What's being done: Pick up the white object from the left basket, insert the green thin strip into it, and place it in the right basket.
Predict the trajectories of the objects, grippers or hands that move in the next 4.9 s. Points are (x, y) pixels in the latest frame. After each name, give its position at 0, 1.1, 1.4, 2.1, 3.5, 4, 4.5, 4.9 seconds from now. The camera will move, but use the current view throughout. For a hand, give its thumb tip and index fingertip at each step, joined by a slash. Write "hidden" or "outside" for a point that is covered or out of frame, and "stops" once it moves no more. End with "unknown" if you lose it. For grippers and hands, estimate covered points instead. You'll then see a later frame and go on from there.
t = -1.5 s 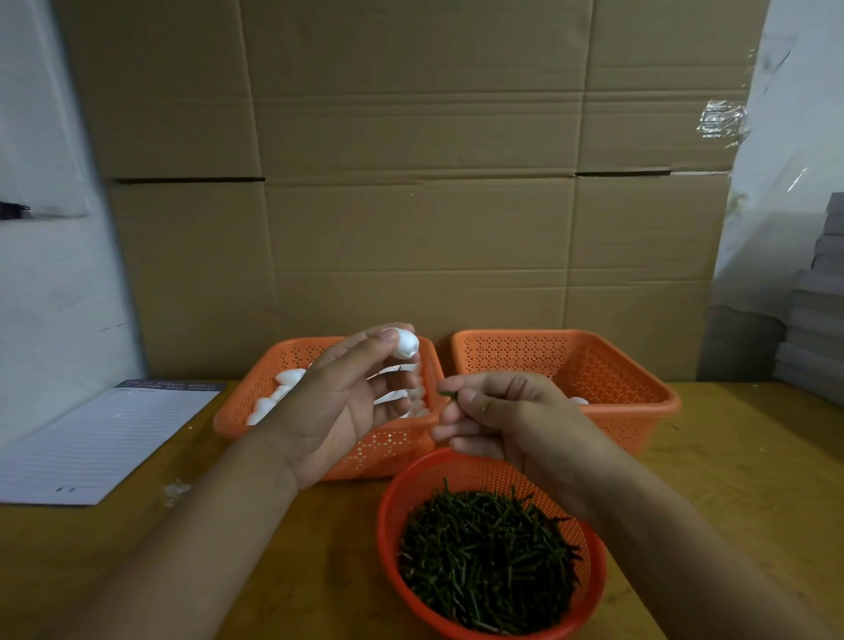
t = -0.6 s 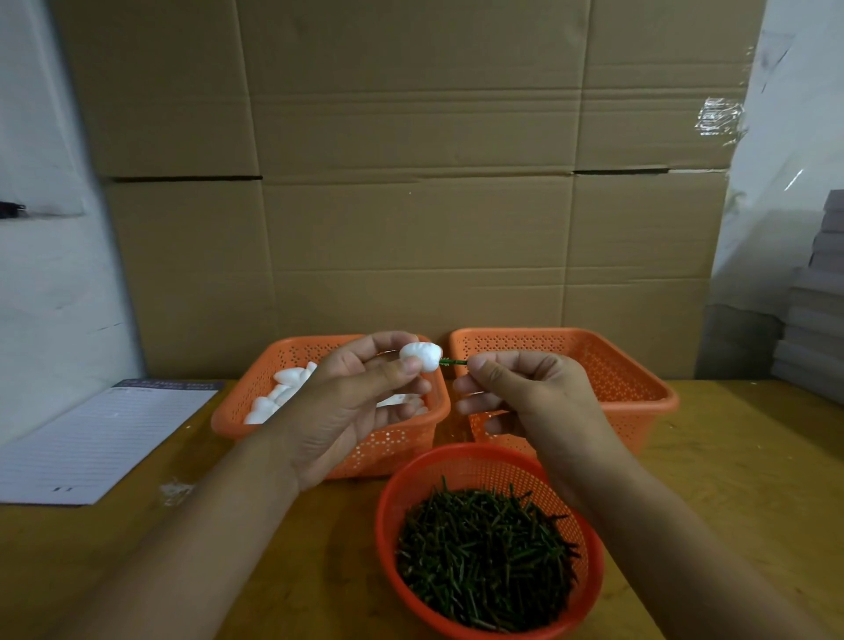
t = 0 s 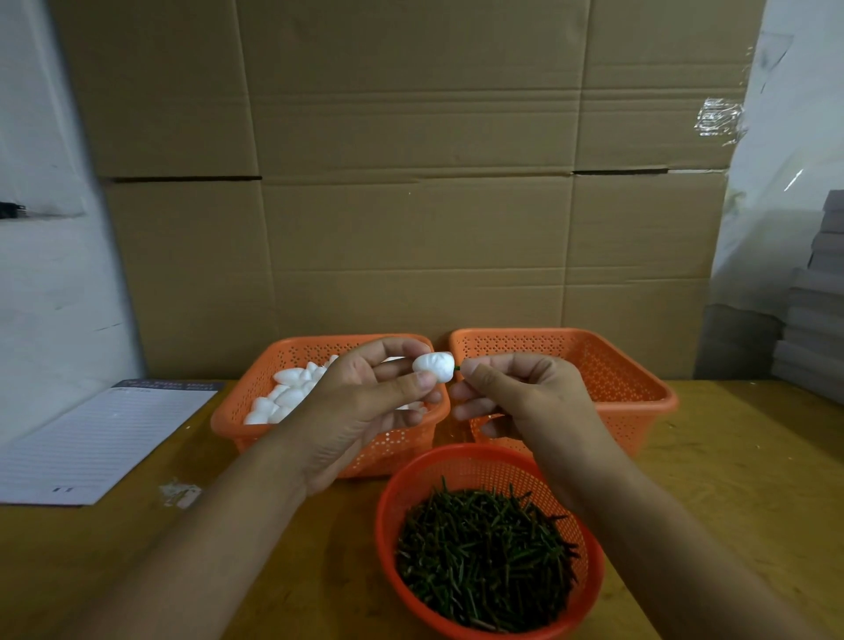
right hand: (465, 365)/(458, 374) (443, 390)/(437, 403) (443, 392)/(433, 403) (443, 386)/(444, 400) (442, 390)/(436, 403) stops

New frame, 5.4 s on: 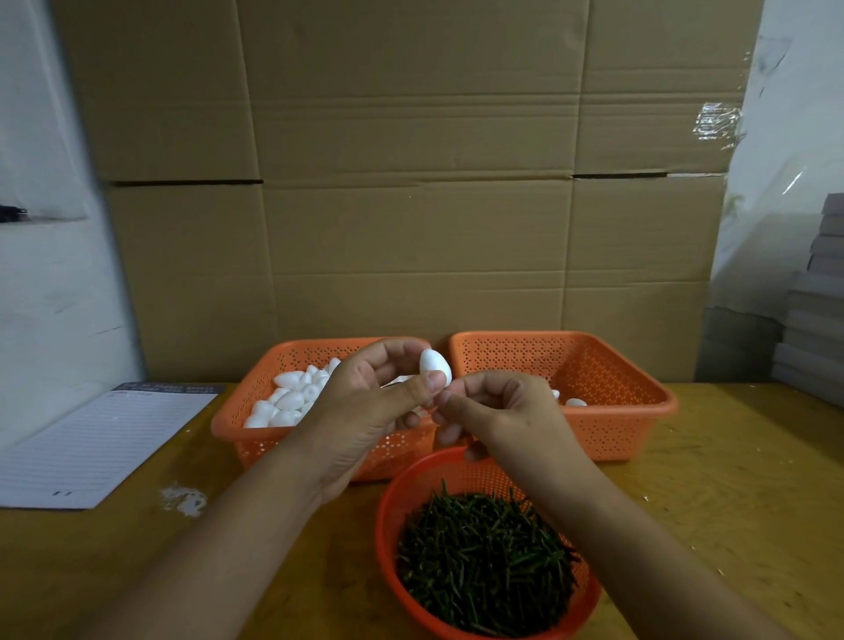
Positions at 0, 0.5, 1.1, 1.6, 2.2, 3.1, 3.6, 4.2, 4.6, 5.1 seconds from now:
white foam egg: (435, 367) (524, 373) hidden hidden hidden hidden hidden hidden hidden hidden
left hand: (442, 380)/(435, 355) (358, 381)/(358, 383) (347, 385)/(330, 369) (340, 385)/(326, 367) (339, 384)/(329, 401) (356, 394)/(336, 438) (357, 393)/(334, 428) (349, 389)/(317, 446) (350, 385)/(354, 410) (424, 402)/(423, 400)
right hand: (441, 391)/(436, 405) (521, 390)/(507, 393) (521, 382)/(504, 372) (517, 384)/(499, 371) (515, 383)/(498, 369) (516, 386)/(497, 370) (516, 387)/(497, 370) (515, 384)/(498, 369) (512, 385)/(496, 369) (440, 411)/(434, 396)

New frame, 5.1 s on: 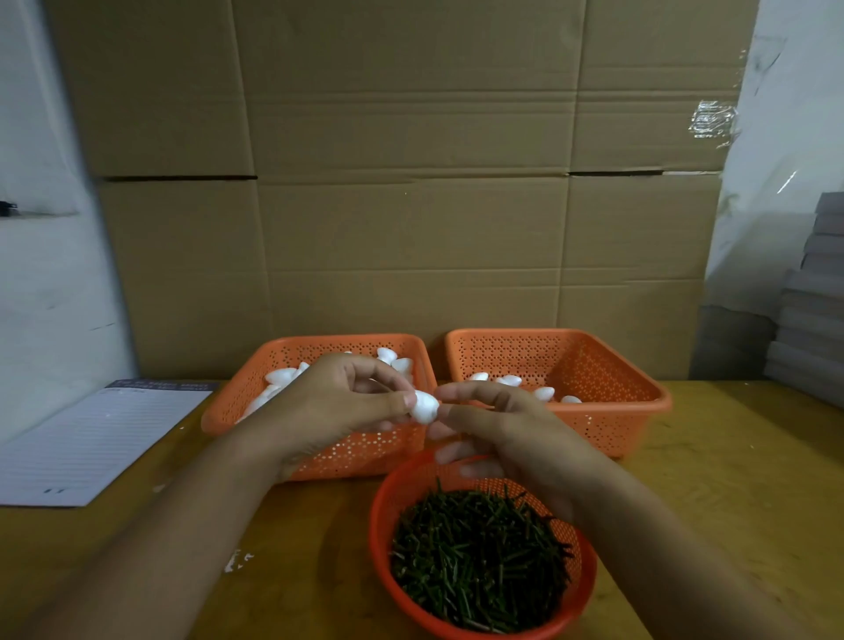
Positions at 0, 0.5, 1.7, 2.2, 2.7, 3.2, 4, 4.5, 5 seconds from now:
white foam egg: (422, 406) (432, 401) (385, 351) (386, 343) (385, 341) (378, 341) (391, 343) (391, 349) (402, 353)
left hand: (419, 398)/(418, 397) (438, 411)/(414, 382) (386, 338)/(397, 325) (396, 351)/(397, 324) (393, 343)/(402, 315) (395, 345)/(395, 323) (394, 350)/(412, 327) (403, 364)/(411, 324) (404, 355)/(417, 336)
right hand: (434, 408)/(429, 392) (427, 420)/(426, 405) (450, 518)/(430, 518) (458, 469)/(429, 463) (441, 486)/(423, 461) (425, 484)/(427, 479) (443, 415)/(433, 419) (451, 395)/(432, 388) (446, 385)/(439, 390)

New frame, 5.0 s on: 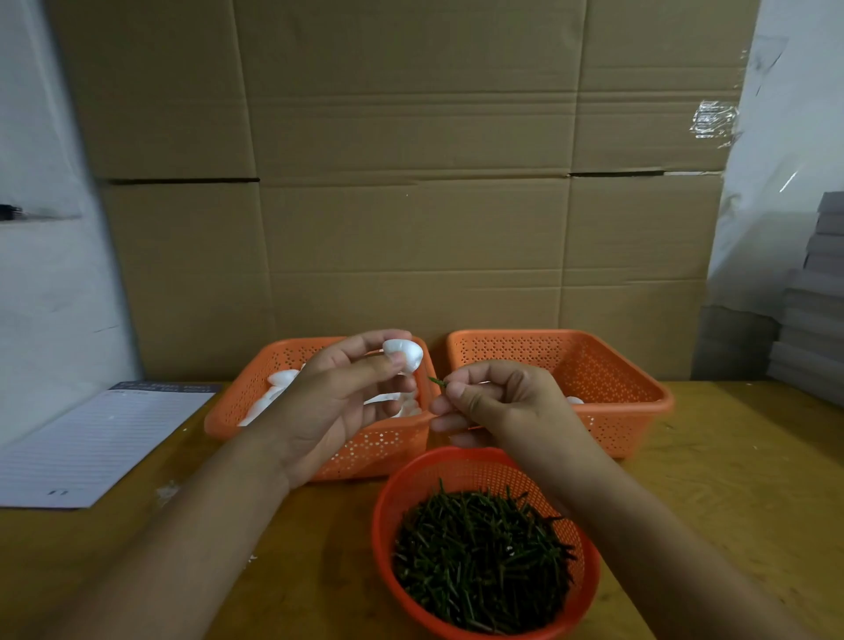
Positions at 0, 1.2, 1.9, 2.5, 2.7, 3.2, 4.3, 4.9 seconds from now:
white foam egg: (404, 355) (394, 360) (388, 344) (403, 353) (403, 358) (412, 362) (425, 377) (426, 380)
left hand: (406, 357)/(419, 337) (410, 380)/(416, 341) (375, 309)/(419, 351) (407, 332)/(404, 363) (407, 341)/(409, 362) (425, 369)/(424, 355) (434, 393)/(438, 366) (438, 397)/(437, 366)
right hand: (448, 387)/(441, 391) (451, 389)/(452, 405) (450, 389)/(447, 407) (451, 389)/(449, 406) (452, 386)/(450, 405) (463, 380)/(452, 392) (455, 385)/(447, 400) (454, 384)/(445, 411)

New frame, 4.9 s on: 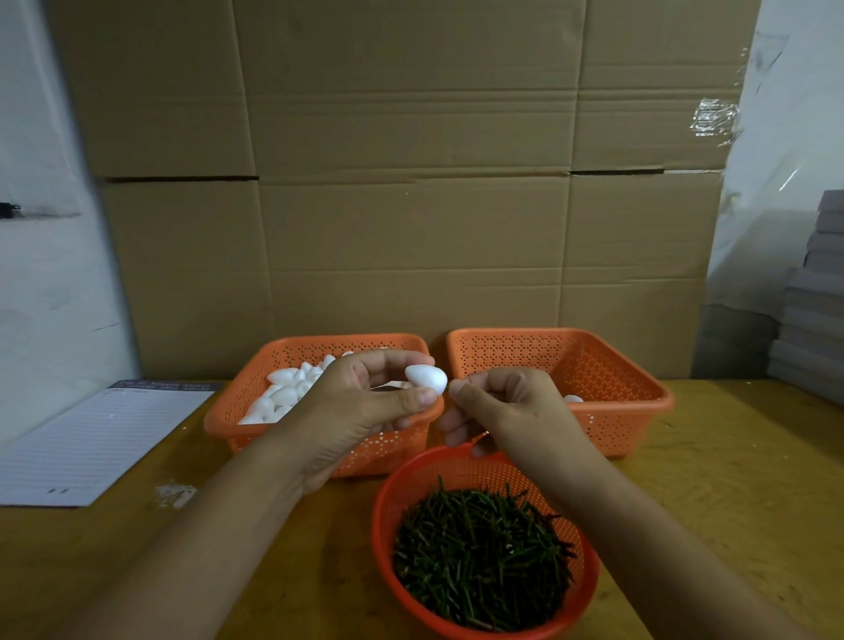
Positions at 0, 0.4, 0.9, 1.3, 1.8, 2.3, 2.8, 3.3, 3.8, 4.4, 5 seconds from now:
white foam egg: (426, 379) (427, 379) (446, 364) (443, 372) (441, 367) (443, 364) (443, 376) (442, 375) (441, 367) (435, 369) (519, 362)
left hand: (438, 396)/(437, 364) (446, 399)/(438, 364) (429, 381)/(425, 347) (446, 383)/(441, 365) (439, 380)/(439, 358) (435, 376)/(433, 354) (446, 392)/(438, 351) (452, 398)/(445, 357) (428, 362)/(436, 347) (426, 364)/(428, 352) (346, 359)/(356, 359)
right hand: (454, 382)/(444, 409) (453, 383)/(444, 411) (435, 398)/(438, 413) (433, 404)/(436, 420) (436, 399)/(432, 414) (435, 395)/(435, 412) (431, 406)/(439, 425) (432, 404)/(439, 427) (442, 396)/(438, 415) (440, 395)/(433, 413) (513, 373)/(501, 389)

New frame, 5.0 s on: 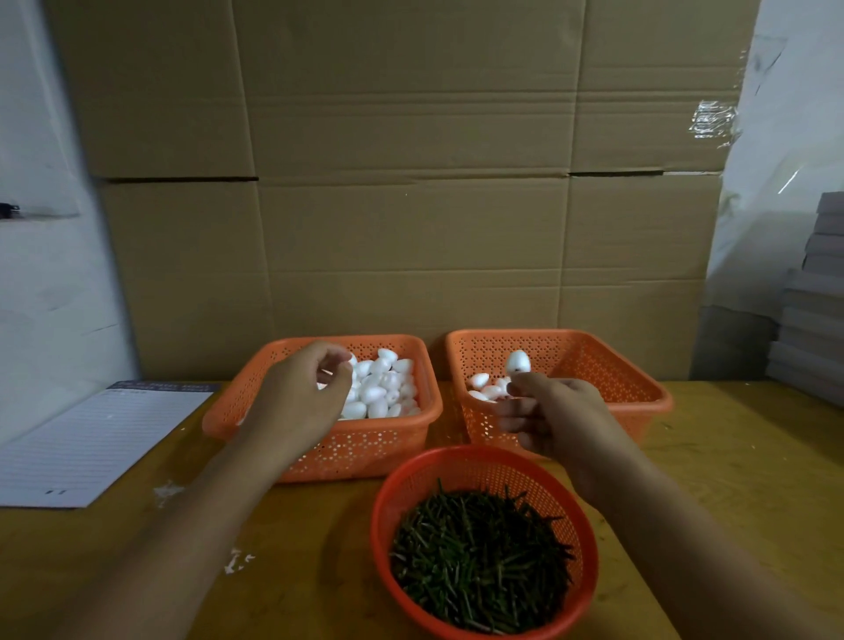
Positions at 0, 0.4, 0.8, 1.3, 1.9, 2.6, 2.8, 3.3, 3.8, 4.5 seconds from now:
white foam egg: (518, 363) (551, 373) hidden hidden hidden hidden hidden hidden hidden hidden
white foam egg: hidden hidden hidden hidden hidden hidden hidden hidden (362, 373) (403, 391)
left hand: (345, 360)/(355, 360) (320, 368)/(311, 408) (342, 383)/(327, 374) (344, 387)/(307, 405) (336, 383)/(319, 370) (339, 384)/(323, 368) (336, 385)/(325, 371) (347, 398)/(327, 422) (381, 385)/(399, 353) (415, 409)/(426, 384)
right hand: (512, 374)/(500, 391) (543, 373)/(531, 388) (516, 383)/(504, 383) (503, 382)/(493, 383) (503, 383)/(493, 385) (504, 384)/(490, 382) (503, 383)/(492, 382) (504, 382)/(492, 383) (481, 399)/(469, 403) (440, 524)/(431, 497)

